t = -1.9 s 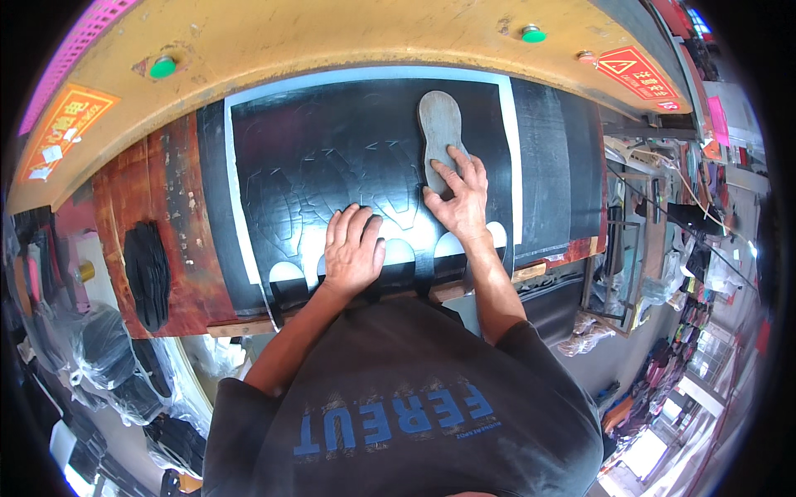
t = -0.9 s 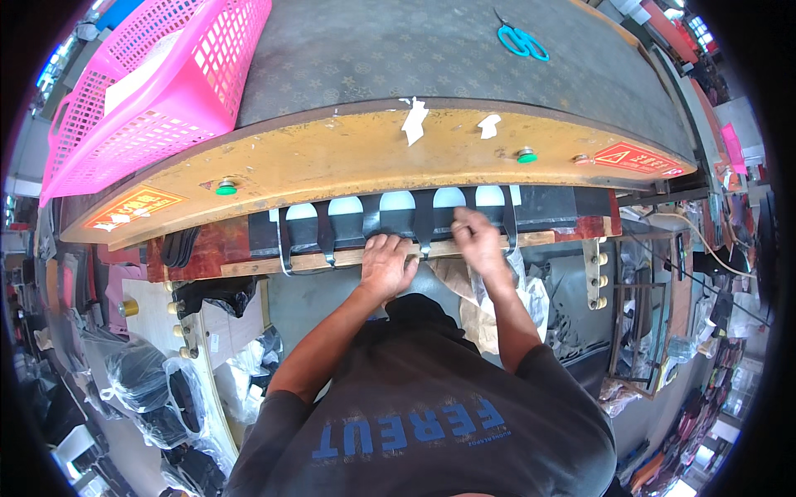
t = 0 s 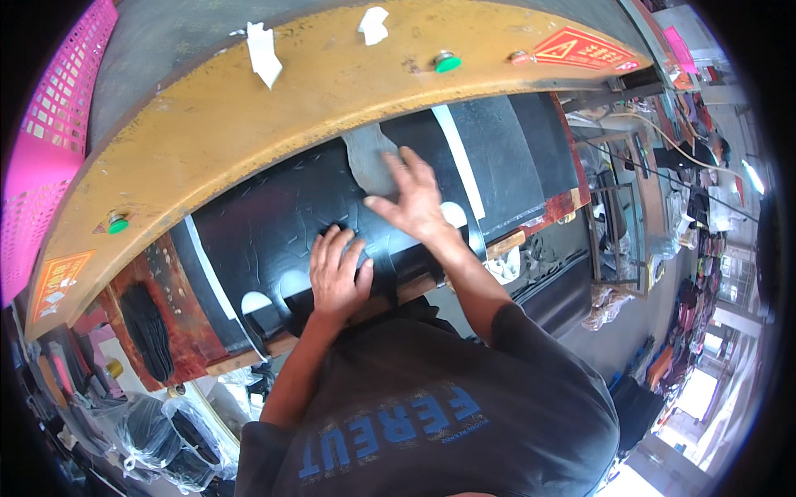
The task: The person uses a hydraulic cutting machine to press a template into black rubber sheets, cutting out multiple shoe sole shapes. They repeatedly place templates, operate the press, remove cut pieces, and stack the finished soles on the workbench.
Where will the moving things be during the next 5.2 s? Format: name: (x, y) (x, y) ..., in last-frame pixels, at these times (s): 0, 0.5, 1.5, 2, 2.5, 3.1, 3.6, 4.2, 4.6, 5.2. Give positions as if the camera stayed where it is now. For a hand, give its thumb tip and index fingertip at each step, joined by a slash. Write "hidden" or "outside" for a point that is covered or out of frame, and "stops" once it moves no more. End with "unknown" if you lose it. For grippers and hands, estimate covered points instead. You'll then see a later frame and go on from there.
sole-shaped metal cutting die: (371, 158) (440, 187) hidden hidden hidden (430, 166) (513, 205) (503, 248) stops
black rubber sheet with sole cutouts: (333, 224) (316, 181) (316, 181) (316, 181) (319, 199) (342, 234) (342, 234) (326, 271) (334, 265) (334, 288)
red sliding press table with cutting board: (330, 236) (334, 260) (316, 205) (314, 195) (323, 213) (316, 234) stops
bunch of black rubber sole pieces: hidden hidden hidden hidden hidden hidden hidden hidden (262, 314) (289, 174)
left hand: (364, 264)/(360, 246) (385, 301)/(375, 280) (351, 239)/(341, 224) (348, 211)/(335, 200) (361, 246)/(354, 241) (370, 311)/(361, 289) (279, 341)/(256, 337) (259, 344)/(276, 344) (260, 339)/(276, 333) (300, 349)/(301, 351)
right hand: (376, 202)/(392, 157) (446, 229)/(450, 195) (405, 124)/(435, 86) (372, 185)/(375, 182) (422, 184)/(427, 176) (441, 199)/(448, 154) (493, 212)/(502, 189) (350, 317)/(325, 294) (298, 344)/(266, 340) (305, 122)/(288, 122)

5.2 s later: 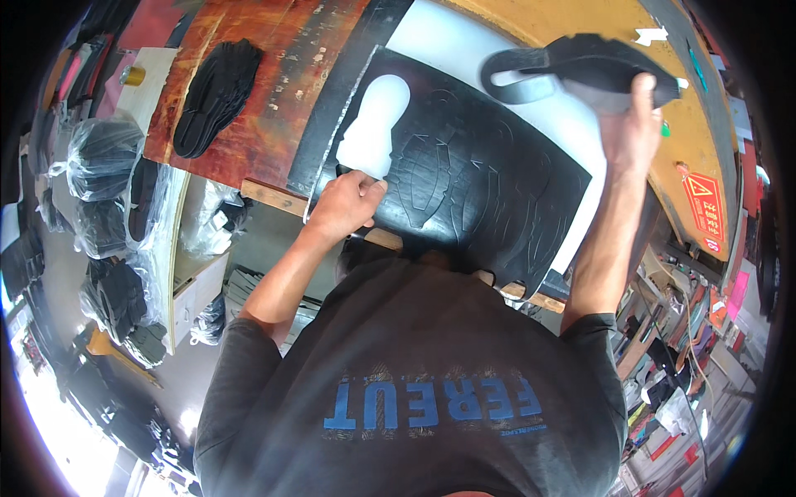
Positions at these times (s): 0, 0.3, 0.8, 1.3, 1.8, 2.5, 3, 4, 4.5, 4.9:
black rubber sheet with sole cutouts: (458, 168) (454, 172) (479, 166) (479, 166) (475, 173) (465, 180) (468, 180) (478, 191) (480, 194) (474, 189)
bunch of black rubber sole pieces: (585, 72) (447, 110) (423, 159) (438, 178) (572, 86) (589, 103) (479, 197) (618, 162) (517, 219) (593, 184)
left hand: (384, 183)/(371, 189) (386, 163)/(376, 185) (395, 151)/(388, 187) (405, 161)/(409, 180) (395, 164)/(389, 162) (424, 202)/(413, 206) (454, 184)/(450, 207) (467, 204)/(455, 187) (510, 202)/(501, 223) (497, 215)/(492, 227)
right hand: (640, 74)/(619, 60) (462, 168)/(438, 143) (427, 239)/(404, 196) (458, 197)/(434, 168) (605, 92)/(584, 78) (591, 127)/(591, 103) (480, 245)/(465, 212) (626, 174)/(628, 155) (498, 279)/(499, 225) (605, 193)/(599, 179)

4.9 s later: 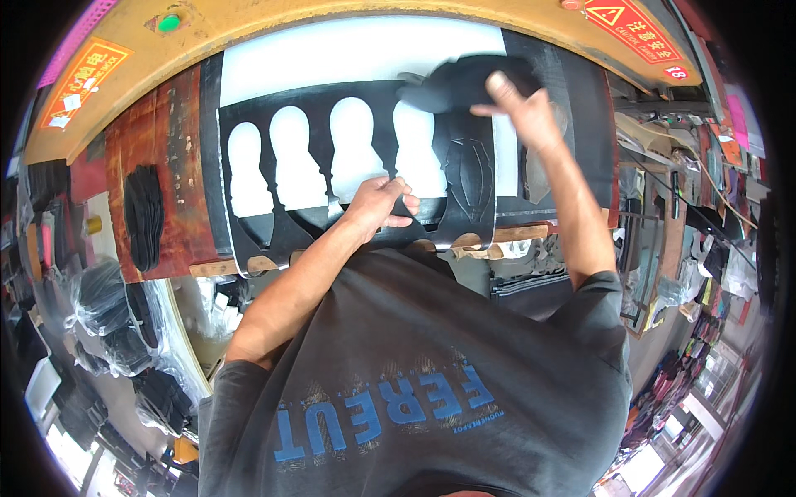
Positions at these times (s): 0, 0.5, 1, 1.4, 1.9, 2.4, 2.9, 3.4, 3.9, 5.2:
bunch of black rubber sole pieces: (473, 84) (493, 106) (471, 158) (566, 64) (350, 94) (326, 127) (328, 109) (352, 119) (458, 130) (188, 181)
left hand: (403, 177)/(409, 191) (435, 194)/(424, 199) (451, 159)/(464, 183) (461, 182)/(458, 193) (313, 128)/(306, 109) (325, 142)/(310, 122) (324, 110)/(321, 117) (335, 108)/(342, 131) (431, 106)/(416, 139) (204, 200)/(189, 198)
right hand: (486, 83)/(483, 75) (517, 151)/(496, 120) (491, 216)/(463, 179) (586, 61)/(581, 62) (388, 82)/(375, 62) (369, 85)/(358, 79) (371, 75)/(350, 83) (407, 112)/(388, 124) (454, 222)/(449, 211) (534, 248)/(529, 249)

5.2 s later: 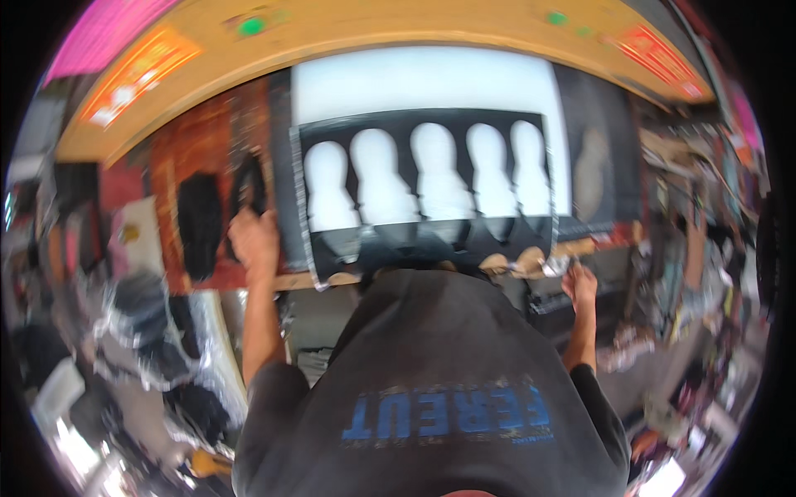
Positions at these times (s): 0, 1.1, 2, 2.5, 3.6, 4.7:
black rubber sheet with sole cutouts: (425, 193) (552, 370) (456, 421) (470, 406) stops
plain black rubber sheet: hidden (584, 341) (584, 341) (584, 341) (552, 330) (556, 345)
left hand: (266, 213)/(249, 211) (547, 383)/(546, 375) (502, 388)/(507, 391) (507, 250)/(499, 243) (536, 313)/(529, 313) (548, 310)/(537, 308)
right hand: (576, 262)/(571, 264) (582, 454)/(581, 449) (374, 448)/(377, 447) (485, 395)/(482, 396) (518, 377)/(512, 383) (595, 392)/(593, 388)

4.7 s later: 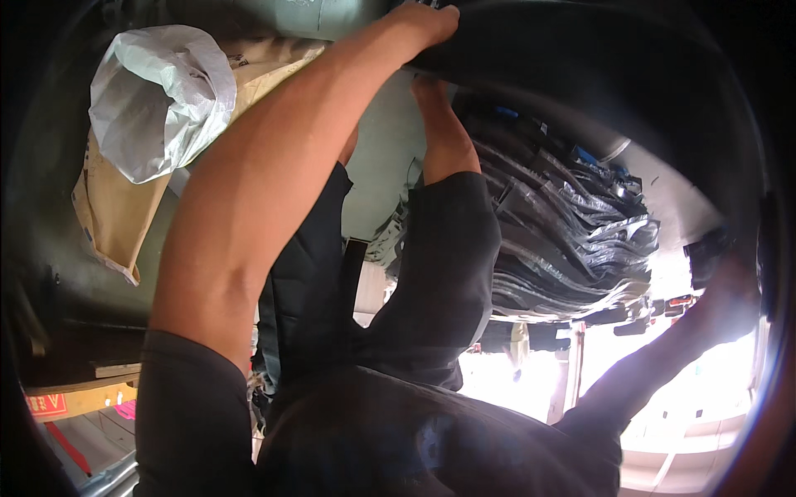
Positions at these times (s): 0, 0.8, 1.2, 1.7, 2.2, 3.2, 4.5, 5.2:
sole-shaped metal cutting die: (93, 363) (93, 363) (93, 363) (93, 363) (93, 363) (93, 363) (93, 363) (69, 329)
plain black rubber sheet: (597, 75) (711, 89) hidden hidden outside (160, 352) (145, 345) (147, 352)
left hand: (458, 14)/(432, 34) (717, 230)/(687, 248) (707, 313)/(680, 274) (326, 4)/outside (197, 470)/(190, 457) (200, 349)/(201, 345) (214, 342)/(220, 339) (189, 336)/(178, 332)
right hand: (757, 270)/(756, 251) (628, 201)/(630, 198) (615, 193)/(620, 187) (638, 440)/(628, 420) unknown

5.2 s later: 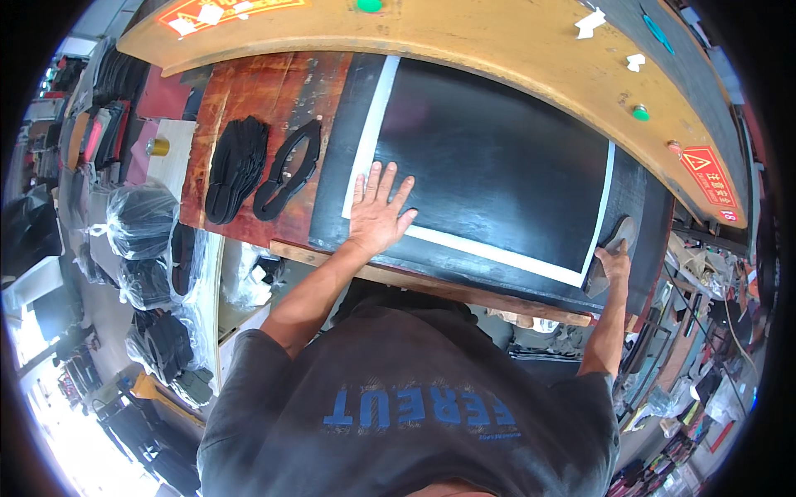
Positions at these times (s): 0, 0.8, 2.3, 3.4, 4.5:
sole-shaped metal cutting die: (612, 253) (418, 151) (425, 78) (417, 101) (472, 90)
red sliding press table with cutting board: (442, 168) (442, 168) (450, 128) (441, 153) (457, 136)
left hand: (413, 212)/(410, 178) (382, 217)/(375, 194) (388, 125)/(378, 128) (403, 172)/(402, 168) (427, 162)/(426, 161)
right hand: (599, 250)/(627, 237) (390, 161)/(434, 125) (622, 127)/(630, 126) (395, 135)/(418, 100) (531, 128)/(554, 120)

